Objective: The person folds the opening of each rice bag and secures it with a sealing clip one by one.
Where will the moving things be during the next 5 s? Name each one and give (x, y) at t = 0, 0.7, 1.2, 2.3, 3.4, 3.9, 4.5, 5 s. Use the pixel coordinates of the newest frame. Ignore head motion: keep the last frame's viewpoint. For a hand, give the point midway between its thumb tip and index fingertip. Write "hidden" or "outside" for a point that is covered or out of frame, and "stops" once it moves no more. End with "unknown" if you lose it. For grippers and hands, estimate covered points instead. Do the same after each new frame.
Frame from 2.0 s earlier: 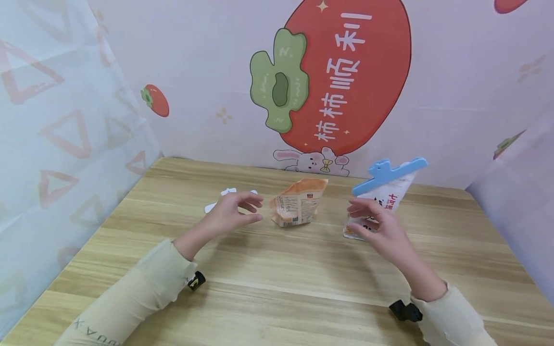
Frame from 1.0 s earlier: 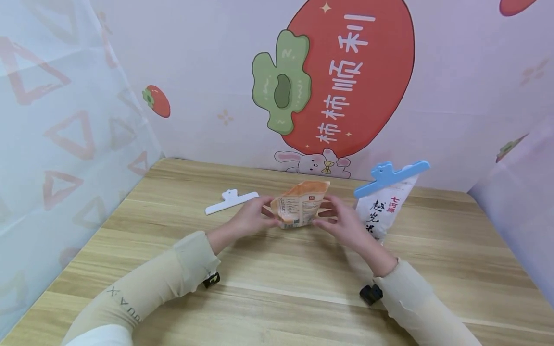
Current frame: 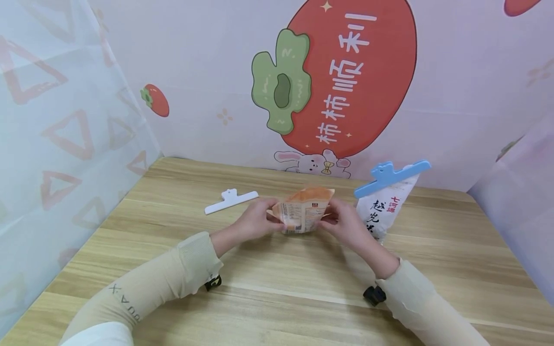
orange rice bag: (303, 210) (304, 222) (305, 235) (305, 255) (297, 259) stops
left hand: (286, 219) (287, 229) (286, 242) (286, 257) (273, 248) (273, 243) (275, 244) (286, 242)
right hand: (316, 214) (317, 227) (319, 241) (320, 258) (290, 247) (292, 240) stops

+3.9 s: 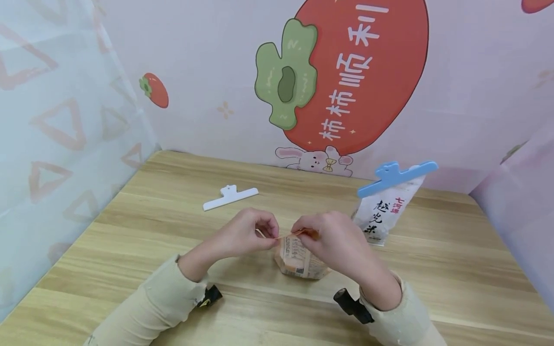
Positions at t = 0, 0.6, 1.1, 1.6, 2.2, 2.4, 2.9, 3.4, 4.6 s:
left hand: (276, 242) (278, 243) (289, 242) (289, 243) (292, 241) (298, 240) (297, 241) (293, 242) (280, 244)
right hand: (296, 239) (296, 238) (296, 238) (300, 239) (303, 238) (302, 238) (304, 239) (305, 238) (307, 232)

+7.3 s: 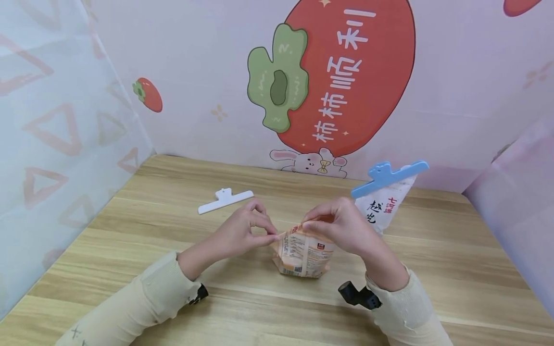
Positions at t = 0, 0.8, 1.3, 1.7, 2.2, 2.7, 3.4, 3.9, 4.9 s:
white sealing clip: (225, 200) (225, 200) (225, 200) (225, 200) (229, 199) (228, 201) (226, 205) (226, 215) (244, 238)
left hand: (278, 241) (270, 230) (234, 193) (228, 189) (226, 193) (224, 195) (225, 199) (221, 213) (239, 237)

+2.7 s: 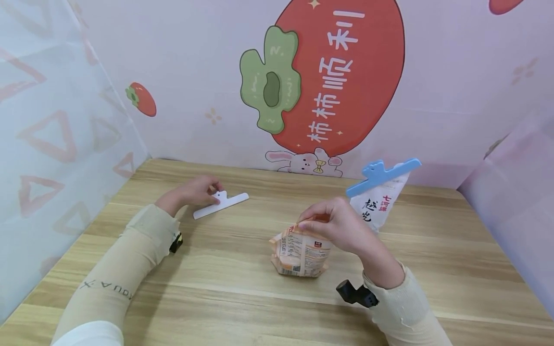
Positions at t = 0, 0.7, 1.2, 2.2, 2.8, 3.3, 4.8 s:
white sealing clip: (222, 203) (220, 207) (219, 217) (237, 239) (243, 244) (245, 249) (260, 245)
left hand: (220, 197) (221, 202) (217, 215) (235, 239) (241, 244) (245, 248) (258, 246)

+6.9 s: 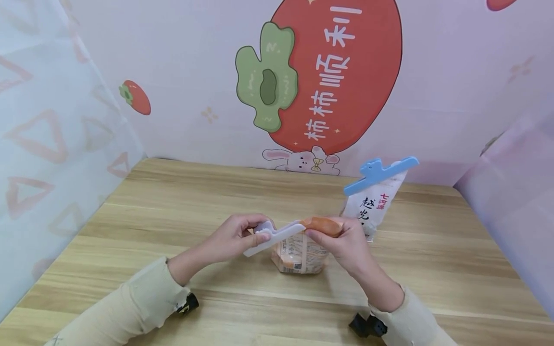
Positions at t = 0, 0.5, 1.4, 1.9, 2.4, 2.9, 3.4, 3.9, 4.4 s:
white sealing clip: (274, 236) (277, 234) (290, 228) (295, 225) (296, 222) (298, 215) (296, 216) (296, 222) (297, 226)
left hand: (271, 237) (274, 234) (288, 226) (292, 222) (296, 219) (301, 208) (298, 208) (294, 218) (275, 250)
right hand: (306, 228) (305, 228) (303, 228) (304, 227) (307, 226) (323, 225) (322, 226) (323, 234) (332, 253)

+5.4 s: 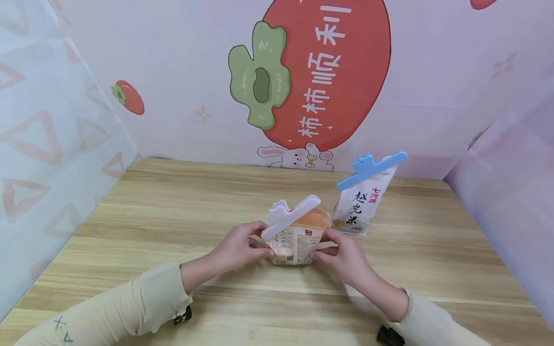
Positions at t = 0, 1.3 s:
orange rice bag: (297, 238) (287, 214)
white sealing clip: (289, 216) (279, 191)
left hand: (274, 246) (266, 221)
right hand: (312, 248) (300, 223)

